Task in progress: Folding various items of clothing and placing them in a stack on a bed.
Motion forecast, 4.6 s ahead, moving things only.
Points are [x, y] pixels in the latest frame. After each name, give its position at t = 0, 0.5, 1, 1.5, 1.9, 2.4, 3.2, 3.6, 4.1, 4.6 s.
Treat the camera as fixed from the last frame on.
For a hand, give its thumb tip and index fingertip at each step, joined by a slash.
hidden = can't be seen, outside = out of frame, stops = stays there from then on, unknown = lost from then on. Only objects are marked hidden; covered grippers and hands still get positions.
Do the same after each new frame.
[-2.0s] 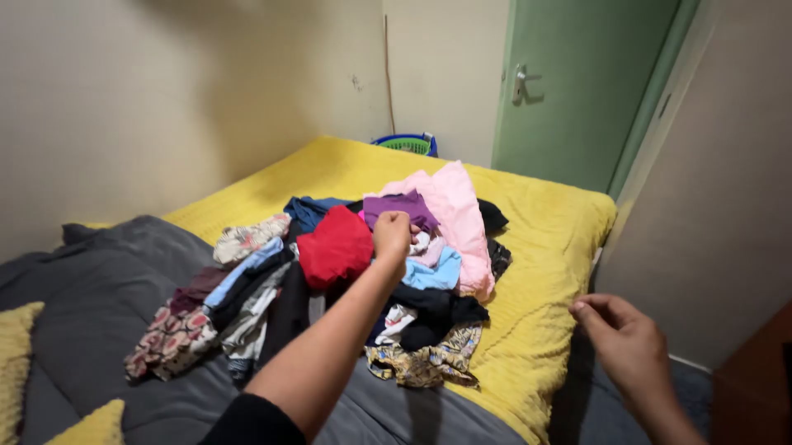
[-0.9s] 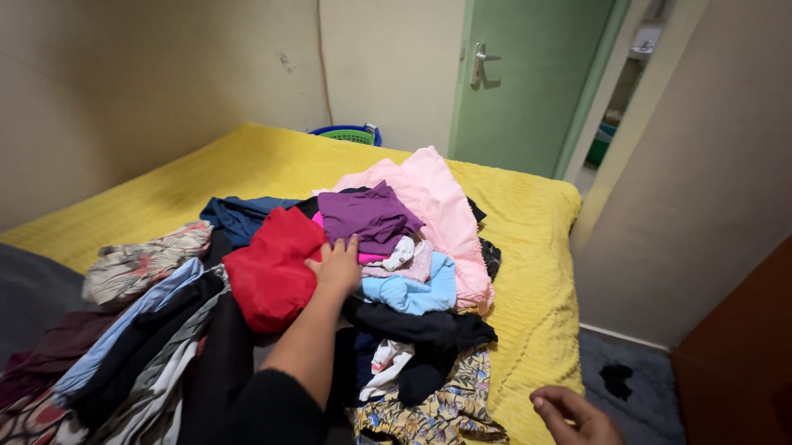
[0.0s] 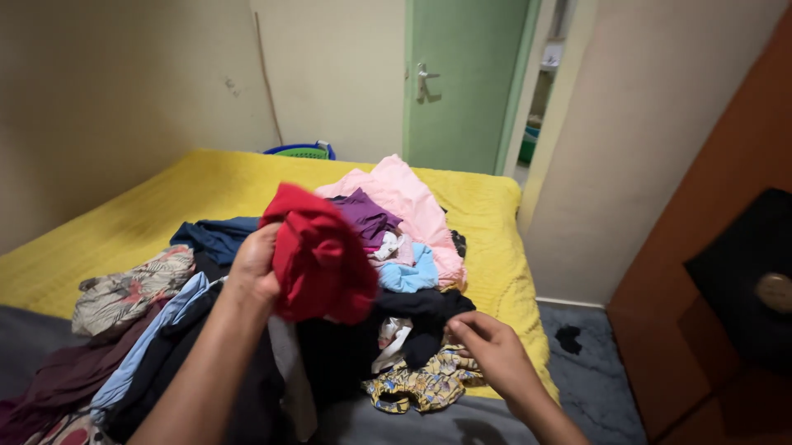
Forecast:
red shirt with black collar: [319, 257] [493, 317] [431, 381] [458, 403] [460, 309] [431, 370] [428, 350] [409, 322] [420, 360] [421, 302]
left hand: [296, 223]/[314, 218] [407, 245]/[436, 240] [367, 357]/[372, 357] [431, 412]/[395, 366] [347, 251]/[368, 246] [329, 312]/[318, 330] [376, 265]/[391, 261] [335, 188]/[353, 188] [363, 244]/[376, 249] [346, 153]/[367, 151]
right hand: [457, 325]/[448, 330] [565, 330]/[560, 309] [565, 406]/[562, 395] [579, 436]/[582, 439] [673, 339]/[654, 331] [607, 409]/[594, 398] [653, 244]/[640, 239] [670, 278]/[656, 271] [561, 325]/[566, 322] [553, 296]/[536, 295]

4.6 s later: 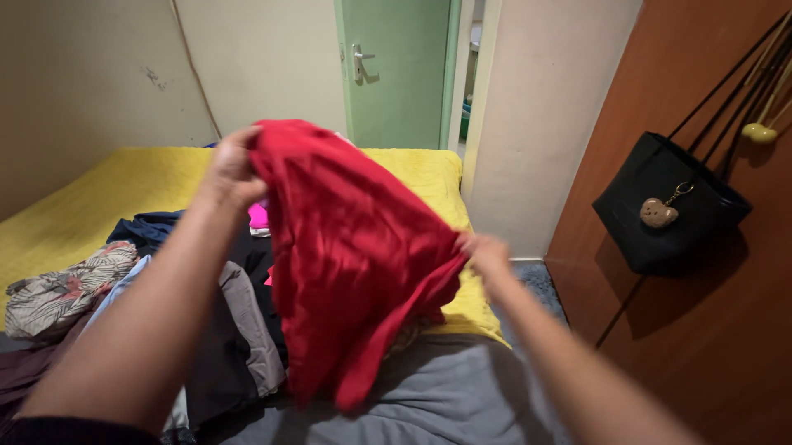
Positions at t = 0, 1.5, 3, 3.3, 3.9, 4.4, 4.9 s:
red shirt with black collar: [353, 257] [402, 374] [559, 206] [577, 261] [572, 267] [558, 240] [581, 232]
left hand: [263, 124]/[284, 122] [346, 372]/[329, 366] [484, 109]/[490, 101] [494, 153]/[492, 138] [538, 122]/[551, 136] [567, 110]/[579, 111] [656, 97]/[657, 98]
right hand: [472, 242]/[458, 244] [502, 341]/[498, 326] [679, 127]/[683, 107] [677, 153]/[684, 140] [651, 131]/[644, 136] [604, 106]/[597, 93] [637, 125]/[628, 114]

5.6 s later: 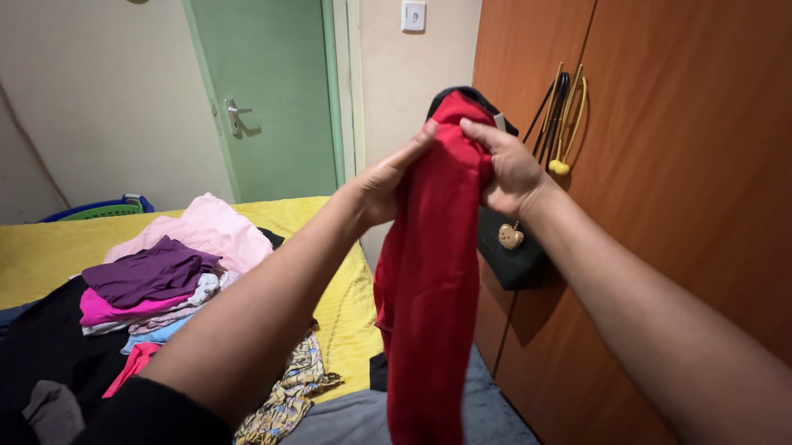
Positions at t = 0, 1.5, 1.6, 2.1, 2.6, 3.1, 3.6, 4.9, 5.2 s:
red shirt with black collar: [433, 260] [370, 307] [365, 315] [372, 315] [380, 350] [376, 305] [369, 409] [356, 377] [357, 389]
left hand: [427, 124]/[458, 147] [339, 178]/[359, 186] [346, 231]/[368, 237] [309, 223]/[372, 232] [356, 262]/[375, 270] [343, 280]/[374, 279] [343, 386]/[363, 397] [340, 370]/[347, 377] [329, 382]/[308, 388]
right hand: [465, 120]/[433, 132] [414, 197]/[382, 206] [412, 192]/[384, 201] [409, 197]/[399, 207] [441, 211]/[436, 241] [412, 285]/[382, 282] [402, 377]/[375, 384] [380, 383]/[376, 377] [390, 383]/[403, 375]

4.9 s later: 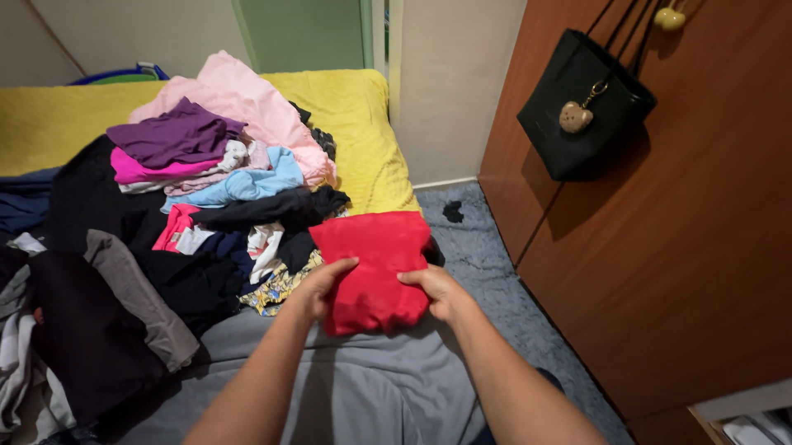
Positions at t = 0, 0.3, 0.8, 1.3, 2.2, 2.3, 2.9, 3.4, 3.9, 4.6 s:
red shirt with black collar: [375, 269] [375, 281] [377, 283] [365, 293] [365, 293] [365, 293] [365, 293] [365, 293] [365, 293] [382, 278]
black top with cream butterfly print: [87, 340] [87, 340] [87, 340] [87, 340] [76, 308] [71, 316] [254, 236] [364, 309] [351, 299] [302, 302]
left hand: [359, 262]/[366, 269] [348, 273]/[328, 277] [358, 286]/[343, 258] [339, 293]/[320, 272] [60, 319]/[42, 312] [46, 319]/[41, 309] [163, 241]/[157, 216] [260, 314]/[265, 320] [264, 308]/[269, 298] [225, 279]/[253, 282]
right hand: [399, 277]/[395, 271] [409, 277]/[422, 271] [373, 308]/[381, 274] [361, 308]/[373, 266] [264, 283]/[273, 242] [261, 279]/[271, 243] [324, 205]/[278, 215] [380, 270]/[382, 251] [397, 260]/[400, 253] [386, 283]/[389, 288]

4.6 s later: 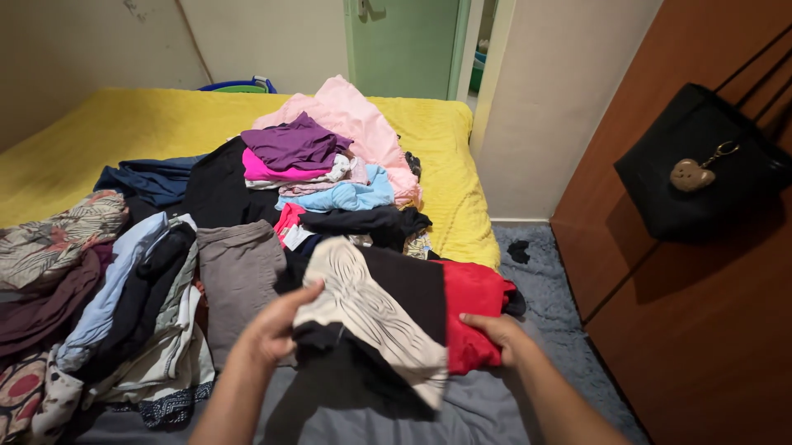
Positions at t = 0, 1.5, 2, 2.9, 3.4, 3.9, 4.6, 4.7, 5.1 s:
red shirt with black collar: [473, 311] [449, 305] [451, 323] [448, 327] [455, 304] [468, 218] [449, 233] stops
black top with cream butterfly print: [371, 319] [436, 366] [435, 357] stops
left hand: [321, 284]/[343, 292] [376, 321]/[386, 324] [423, 306]/[386, 297] [434, 324]/[434, 312] [432, 299]/[439, 297] [440, 221]/[443, 214] [420, 245]/[415, 240] [407, 243]/[403, 238] [310, 260]/[299, 248]
right hand: [463, 316]/[462, 322] [480, 295]/[470, 290] [475, 325]/[475, 311] [463, 311]/[465, 299] [472, 303]/[460, 299] [485, 222]/[475, 220] [472, 229]/[463, 234] [473, 231]/[471, 235] [447, 248]/[469, 247]

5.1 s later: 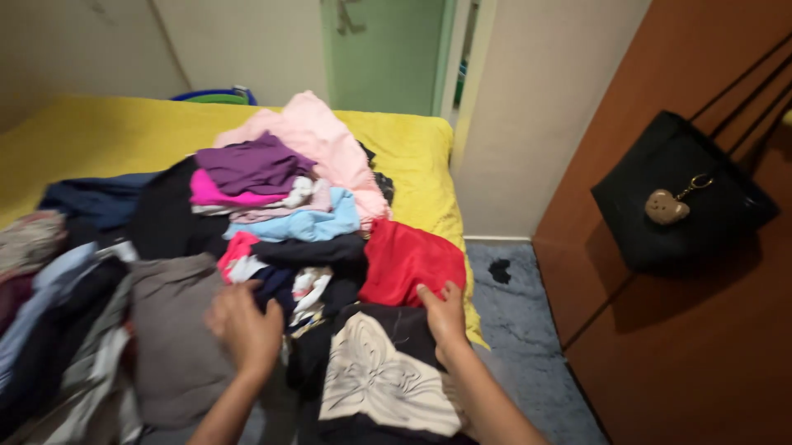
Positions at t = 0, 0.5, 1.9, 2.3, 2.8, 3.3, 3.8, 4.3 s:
grey drawstring shorts: [179, 334] [197, 314] [368, 367] [368, 373] [344, 350] [350, 281] [354, 336] [363, 336]
left hand: [276, 299]/[266, 285] [216, 330]/[202, 319] [377, 423]/[339, 355] [352, 442]/[351, 361] [260, 329]/[269, 322] [217, 284]/[252, 264] [267, 330]/[247, 328] [285, 330]/[275, 337]
right hand: [422, 284]/[447, 280] [360, 321]/[384, 290] [444, 362]/[449, 344] [425, 381]/[448, 360] [445, 368]/[444, 348] [505, 321]/[511, 310] [462, 374]/[458, 343] [476, 280]/[480, 271]

